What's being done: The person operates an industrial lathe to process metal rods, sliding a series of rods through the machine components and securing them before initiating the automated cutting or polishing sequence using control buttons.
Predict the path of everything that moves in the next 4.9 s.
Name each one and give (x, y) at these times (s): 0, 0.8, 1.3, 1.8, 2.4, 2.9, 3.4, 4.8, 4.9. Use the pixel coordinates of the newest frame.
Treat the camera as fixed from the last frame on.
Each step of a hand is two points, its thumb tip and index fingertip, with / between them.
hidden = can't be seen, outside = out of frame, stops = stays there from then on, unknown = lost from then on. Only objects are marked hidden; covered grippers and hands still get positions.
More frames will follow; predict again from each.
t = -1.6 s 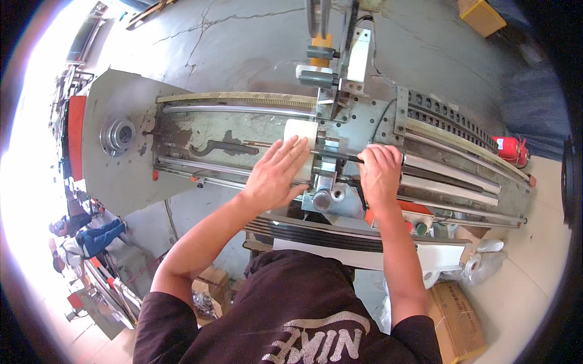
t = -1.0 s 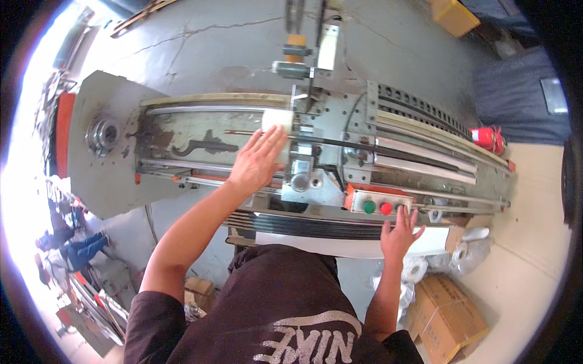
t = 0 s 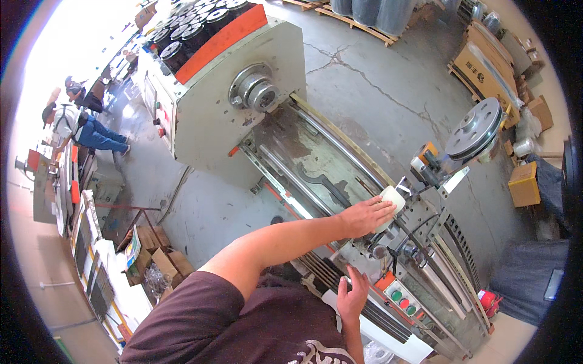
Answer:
long black tapered rod with metal tip: (412, 240) (344, 169) (334, 158) (332, 153) (331, 152) (329, 150) (324, 145) (308, 133) (307, 133)
left hand: (372, 233)/(393, 215) (273, 136)/(291, 118) (274, 139)/(289, 119) (274, 133)/(290, 110) (275, 124)/(284, 111) (277, 124)/(286, 110) (272, 117)/(282, 106) (269, 115)/(276, 107) (263, 111)/(268, 104)
right hand: (343, 280)/(349, 269) (284, 219)/(299, 203) (383, 217)/(405, 214) (382, 220)/(407, 215) (378, 218)/(402, 212) (372, 214)/(395, 204) (365, 210)/(388, 198) (337, 186)/(360, 176) unknown

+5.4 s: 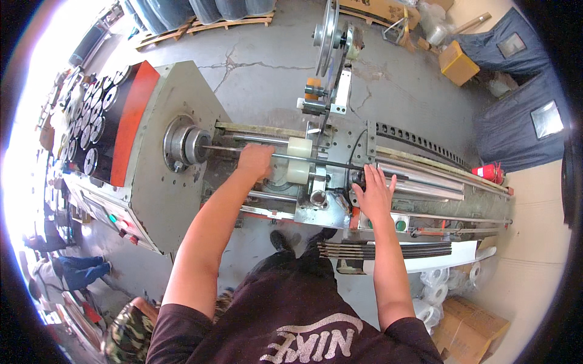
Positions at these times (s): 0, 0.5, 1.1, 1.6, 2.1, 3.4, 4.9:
long black tapered rod with metal tip: (302, 159) (298, 154) (289, 151) (284, 147) (275, 142) (267, 137) (250, 143)
left hand: (265, 167)/(266, 156) (268, 165)/(270, 148) (239, 158)/(237, 146) (277, 163)/(278, 147) (253, 154)/(257, 137) (260, 149)/(260, 137) (230, 148)/(231, 131)
right hand: (355, 187)/(368, 167) (322, 177)/(335, 158) (315, 169)/(329, 154) (313, 166)/(328, 151) (318, 163)/(333, 148) (315, 161)/(326, 144) (313, 115)/(315, 120)

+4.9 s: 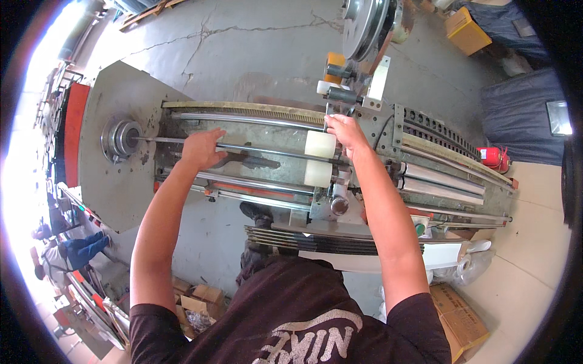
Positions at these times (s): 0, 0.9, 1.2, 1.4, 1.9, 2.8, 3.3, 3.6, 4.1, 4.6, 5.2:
long black tapered rod with metal tip: (246, 148) (242, 146) (242, 144) (238, 141) (245, 141) (237, 141) (234, 139) (235, 140) (236, 139) (235, 140) (230, 140)
small piece of white tape: hidden hidden hidden hidden hidden (350, 204) (339, 200) (320, 172) (319, 158) (326, 145) (328, 139)
left hand: (221, 155)/(222, 133) (302, 166)/(304, 155) (303, 164)/(307, 148) (300, 166)/(305, 145) (302, 155)/(307, 133) (305, 153)/(303, 126) (317, 147)/(307, 121) (321, 148)/(312, 143) (320, 150)/(315, 153) (315, 151)/(312, 155) (317, 146)/(306, 143)
right hand: (325, 117)/(326, 121) (341, 125)/(334, 131) (348, 169)/(340, 176) (355, 210)/(347, 216) (352, 207)/(347, 187) (348, 209)/(353, 202) (336, 207)/(343, 203) (319, 175)/(326, 175) (317, 163)/(324, 165) (334, 148)/(338, 149) (348, 135)/(339, 137)

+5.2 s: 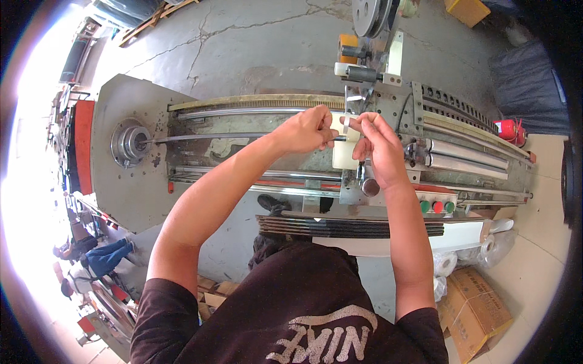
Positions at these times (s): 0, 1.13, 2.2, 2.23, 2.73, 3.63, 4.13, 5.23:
long black tapered rod with metal tip: (243, 136) (259, 129) (254, 146) (255, 146) (260, 132) (351, 244) stops
long black tapered rod with metal tip: hidden hidden hidden hidden hidden (355, 236) (355, 236) (348, 246)
left hand: (335, 134)/(324, 132) (335, 129)/(332, 128) (323, 159)/(326, 144) (311, 158)/(315, 140) (172, 137)/(170, 133) (279, 239)/(277, 233) (259, 222)/(260, 223) (245, 237)/(248, 237)
right hand: (367, 119)/(358, 122) (300, 279)/(291, 274) (291, 151)/(293, 142) (295, 148)/(294, 141) (320, 132)/(316, 132) (433, 239)/(424, 239) (424, 229)/(406, 223) (322, 248)/(326, 244)

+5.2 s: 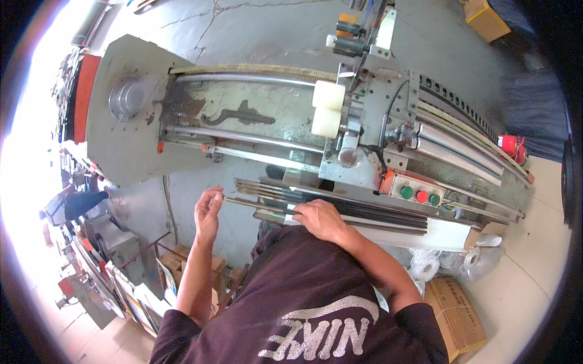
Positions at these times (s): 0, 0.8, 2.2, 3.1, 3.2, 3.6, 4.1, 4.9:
long black tapered rod with metal tip: (321, 218) (381, 127) (376, 129) (375, 131) (375, 130) (377, 134) stops
clear wrapping film strip: hidden hidden (316, 77) (323, 86) (325, 82) (334, 82) hidden hidden
left hand: (220, 196)/(223, 197) (260, 107)/(262, 104) (307, 92)/(308, 95) (308, 124)/(301, 126) (307, 122)/(299, 121) (317, 120)/(305, 110) (320, 135)/(318, 122) (317, 128)/(324, 99)
right hand: (295, 217)/(300, 215) (351, 126)/(352, 118) (353, 136)/(357, 124) (353, 138)/(358, 126) (353, 138)/(358, 127) (351, 141)/(354, 129) (355, 138)/(358, 127) (355, 135)/(358, 127)

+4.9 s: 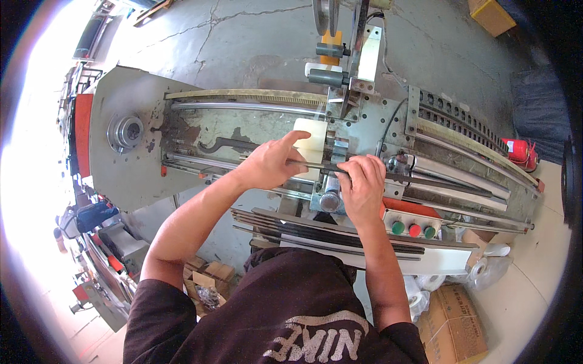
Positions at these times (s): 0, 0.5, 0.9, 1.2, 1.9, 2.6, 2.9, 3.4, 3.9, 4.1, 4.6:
long black tapered rod with metal tip: (363, 172) (363, 167) (364, 165) (368, 161) (386, 159) (384, 159) (377, 160) (344, 155) (256, 134) (261, 134) (248, 130)
left hand: (300, 168)/(307, 136) (301, 162)/(299, 121) (281, 157)/(277, 150) (284, 150)/(281, 140) (301, 174)/(307, 143) (305, 168)/(314, 140) (302, 167)/(314, 141) (275, 164)/(281, 137) (182, 151)/(180, 125) stops
right hand: (340, 173)/(343, 165) (341, 169)/(346, 161) (347, 167)/(352, 156) (355, 164)/(359, 155) (422, 242)/(446, 236) (351, 244)/(360, 228) (351, 248)/(357, 232) (314, 249)/(319, 233) (236, 231)/(231, 212) (245, 217)/(252, 193) (380, 170)/(407, 154)

